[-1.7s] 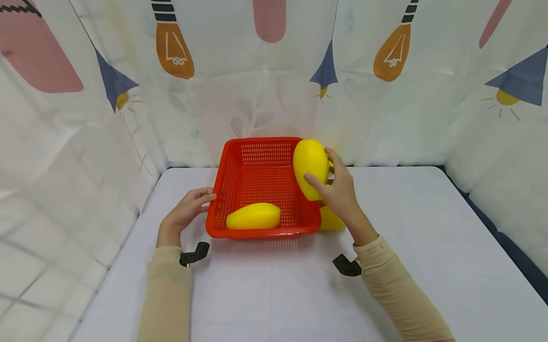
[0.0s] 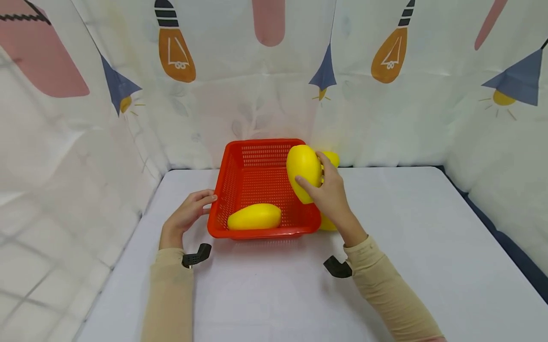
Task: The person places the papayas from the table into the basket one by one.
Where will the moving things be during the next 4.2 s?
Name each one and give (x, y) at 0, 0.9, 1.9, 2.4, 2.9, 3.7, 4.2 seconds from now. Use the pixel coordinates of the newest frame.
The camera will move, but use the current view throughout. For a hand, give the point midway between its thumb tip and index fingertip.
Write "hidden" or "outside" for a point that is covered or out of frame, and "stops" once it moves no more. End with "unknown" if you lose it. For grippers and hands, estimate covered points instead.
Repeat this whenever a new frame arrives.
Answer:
yellow papaya: (304, 173) (303, 177) (302, 179) (300, 182) (295, 188) (291, 195) (286, 199)
right hand: (299, 165) (298, 168) (297, 170) (294, 173) (287, 180) (281, 185) (283, 187)

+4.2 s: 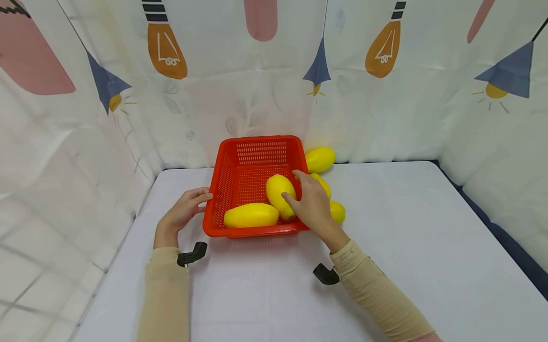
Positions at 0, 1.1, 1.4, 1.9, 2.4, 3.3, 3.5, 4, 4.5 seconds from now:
right hand: (279, 184) (297, 176) (299, 177) (304, 174) (308, 173) (311, 172) (313, 172) (315, 168) (314, 163)

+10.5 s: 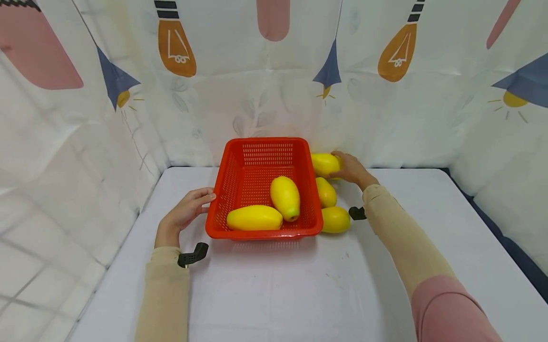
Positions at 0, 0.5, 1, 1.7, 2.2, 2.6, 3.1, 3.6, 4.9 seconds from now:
yellow papaya: (325, 165) (327, 164) (329, 162) (331, 158) (332, 156) (333, 154) (325, 156) (318, 165) (315, 166)
right hand: (323, 164) (326, 163) (329, 161) (329, 156) (331, 155) (331, 153) (322, 156) (316, 165) (312, 166)

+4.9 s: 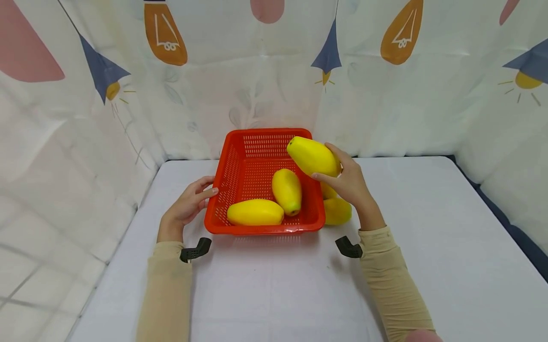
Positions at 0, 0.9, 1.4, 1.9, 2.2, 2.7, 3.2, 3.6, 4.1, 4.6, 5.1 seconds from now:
yellow papaya: (314, 158) (311, 159) (309, 159) (307, 160) (302, 163) (298, 165) (286, 174) (278, 179) (271, 183) (264, 182) (257, 181)

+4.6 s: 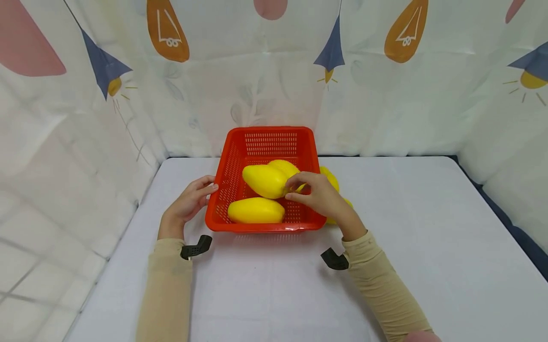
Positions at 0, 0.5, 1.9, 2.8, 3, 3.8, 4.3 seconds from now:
right hand: (279, 194) (292, 178) (317, 166) (319, 170) (319, 171) stops

